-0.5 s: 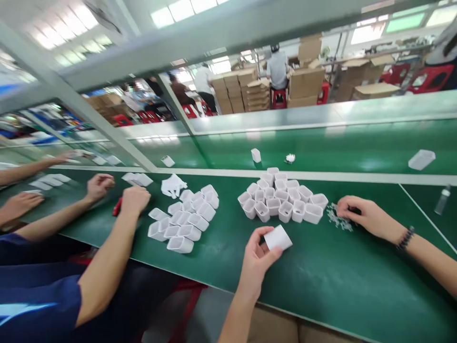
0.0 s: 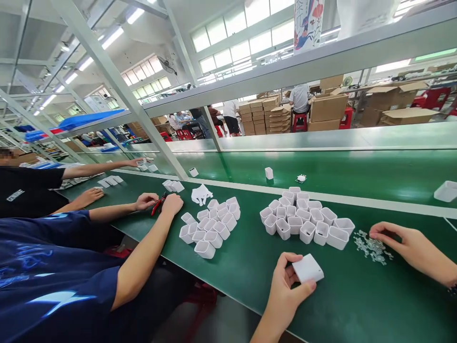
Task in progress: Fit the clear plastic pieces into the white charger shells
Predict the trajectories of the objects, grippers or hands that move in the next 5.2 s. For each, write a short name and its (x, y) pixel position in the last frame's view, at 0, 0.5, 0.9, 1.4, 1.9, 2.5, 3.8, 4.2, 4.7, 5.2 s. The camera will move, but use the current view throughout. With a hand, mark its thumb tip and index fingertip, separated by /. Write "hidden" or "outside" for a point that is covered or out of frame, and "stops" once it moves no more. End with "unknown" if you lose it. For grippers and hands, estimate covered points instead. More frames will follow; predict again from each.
white charger shell: (308, 270) (310, 273) (312, 274) (312, 274) (312, 275) (310, 268) (314, 275) (315, 275) (316, 277) (316, 281)
tiny clear plastic piece: hidden hidden hidden hidden hidden hidden (328, 274) (330, 277) (332, 283) (332, 285)
right hand: (371, 233)/(371, 239) (371, 236)/(369, 238) (372, 267)/(356, 248) unknown

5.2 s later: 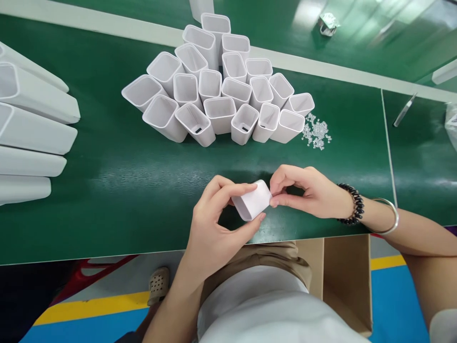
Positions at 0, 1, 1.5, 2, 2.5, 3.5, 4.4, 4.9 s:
white charger shell: (252, 200) (252, 209) (260, 225) (260, 226) (259, 227) (261, 227) (260, 226) (257, 224)
tiny clear plastic piece: (271, 198) (271, 215) hidden hidden hidden hidden hidden hidden
left hand: (258, 214)/(256, 190) (262, 221)/(268, 189) (273, 236)/(285, 210) (272, 237)/(287, 215) (270, 237)/(286, 216) (272, 235)/(285, 215) (268, 235)/(284, 214) (266, 234)/(282, 215)
right hand: (272, 203)/(276, 199) (275, 216)/(271, 221) (282, 233)/(285, 230) (283, 240)/(287, 236) (283, 242)/(287, 238) (281, 241)/(291, 235) (281, 242)/(288, 239) (279, 234)/(287, 238)

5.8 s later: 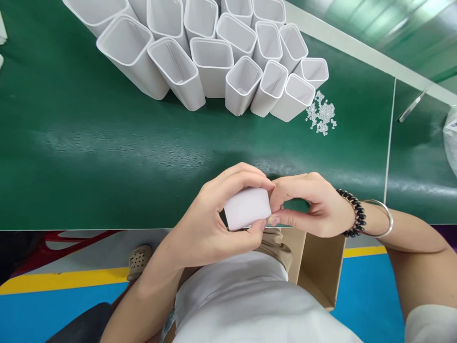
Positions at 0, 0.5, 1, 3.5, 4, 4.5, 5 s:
white charger shell: (247, 208) (246, 209) (247, 209) (263, 235) (276, 281) (300, 242) outside
left hand: (258, 219)/(276, 196) (258, 218)/(275, 199) (259, 217)/(273, 200) (258, 223)/(262, 231) (290, 293)/(282, 261) (294, 257)/(281, 183) (235, 185)/(239, 176)
right hand: (268, 219)/(281, 222) (270, 219)/(281, 224) (269, 214)/(277, 221) (254, 248)/(268, 235) (278, 295)/(294, 276) (310, 249)/(313, 237) (324, 6)/outside

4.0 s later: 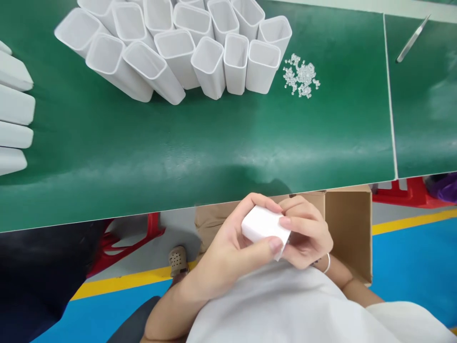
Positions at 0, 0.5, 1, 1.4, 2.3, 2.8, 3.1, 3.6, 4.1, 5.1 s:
white charger shell: (265, 227) (270, 180) outside outside stops
white charger shell: (276, 33) (276, 33) (276, 33) (276, 33) (239, 139) (245, 144) (242, 144) (235, 150) stops
tiny clear plastic piece: hidden hidden hidden hidden hidden hidden hidden (287, 94) (255, 142) (258, 141)
left hand: (281, 237)/(277, 217) (278, 204)/(251, 137) (219, 156)/(223, 148) (222, 156)/(226, 152) (246, 154)/(248, 132) (254, 156)/(249, 132) (248, 152)/(246, 132) (259, 157)/(243, 145) (258, 154)/(245, 142) (260, 159)/(238, 143)
right hand: (277, 246)/(282, 222) (296, 196)/(283, 174) outside outside (251, 181)/(239, 166) (307, 53)/(306, 58) (307, 54)/(304, 63) (296, 74)/(293, 89) (263, 142)/(257, 147) (263, 144)/(262, 145)

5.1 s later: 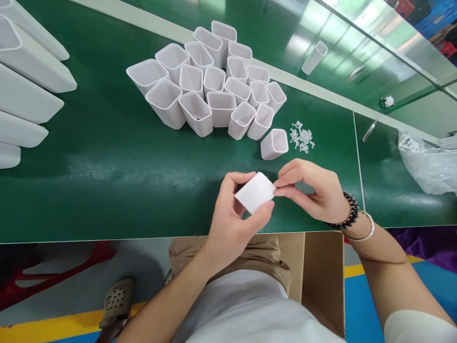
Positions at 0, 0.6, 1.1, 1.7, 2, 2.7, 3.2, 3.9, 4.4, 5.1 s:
white charger shell: (255, 193) (254, 199) (254, 199) (256, 200) (262, 185) (271, 191) (275, 191) (279, 191) (284, 190) (331, 73)
tiny clear plastic piece: (275, 189) (279, 198) (276, 199) (276, 202) hidden hidden hidden hidden hidden hidden
left hand: (274, 203)/(255, 184) (279, 205)/(261, 189) (277, 204)/(261, 192) (276, 205)/(261, 192) (274, 205)/(263, 174) (278, 207)/(266, 172) (278, 207)/(270, 173) (278, 207)/(270, 172) (276, 209)/(271, 175) (211, 149)/(209, 101)
right hand: (279, 192)/(278, 192) (284, 200)/(284, 209) (282, 202)/(287, 212) (279, 202)/(285, 212) (283, 200)/(277, 183) (280, 199)/(273, 189) (281, 202)/(279, 190) (280, 202)/(277, 190) (281, 204)/(271, 180) (319, 88)/(342, 61)

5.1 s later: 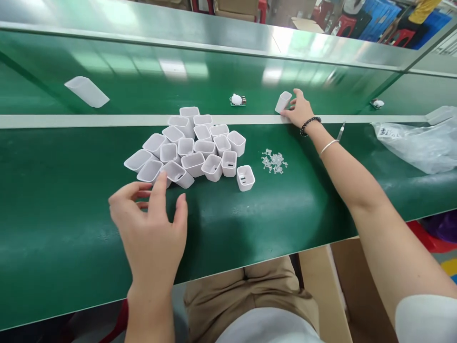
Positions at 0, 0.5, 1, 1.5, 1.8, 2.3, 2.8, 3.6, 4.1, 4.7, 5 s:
white charger shell: (283, 103) (267, 105) stops
white charger shell: (177, 174) (177, 182) (214, 208) (213, 216) (219, 226) (223, 226) (232, 220) (235, 220) (235, 220) (243, 226) (240, 230)
tiny clear plastic piece: hidden hidden hidden hidden hidden hidden (247, 218) (248, 217) (247, 216) (257, 224) (256, 231)
left hand: (190, 200)/(176, 171) (191, 196)/(189, 179) (211, 213)/(207, 199) (214, 222)/(208, 199) (227, 230)/(222, 210) (225, 231)/(224, 204) (240, 231)/(232, 200) (243, 232)/(236, 201) (242, 232)/(237, 201) (247, 238)/(249, 207) (251, 237)/(249, 213)
right hand: (281, 114)/(291, 90) (258, 207)/(254, 209) (247, 206)/(248, 209) (248, 209)/(246, 209) (246, 207)/(247, 211) (248, 208)/(245, 214) (251, 215)/(247, 221) (257, 219)/(246, 224) (255, 216)/(247, 223) (257, 222)/(259, 226) (256, 232)/(258, 234)

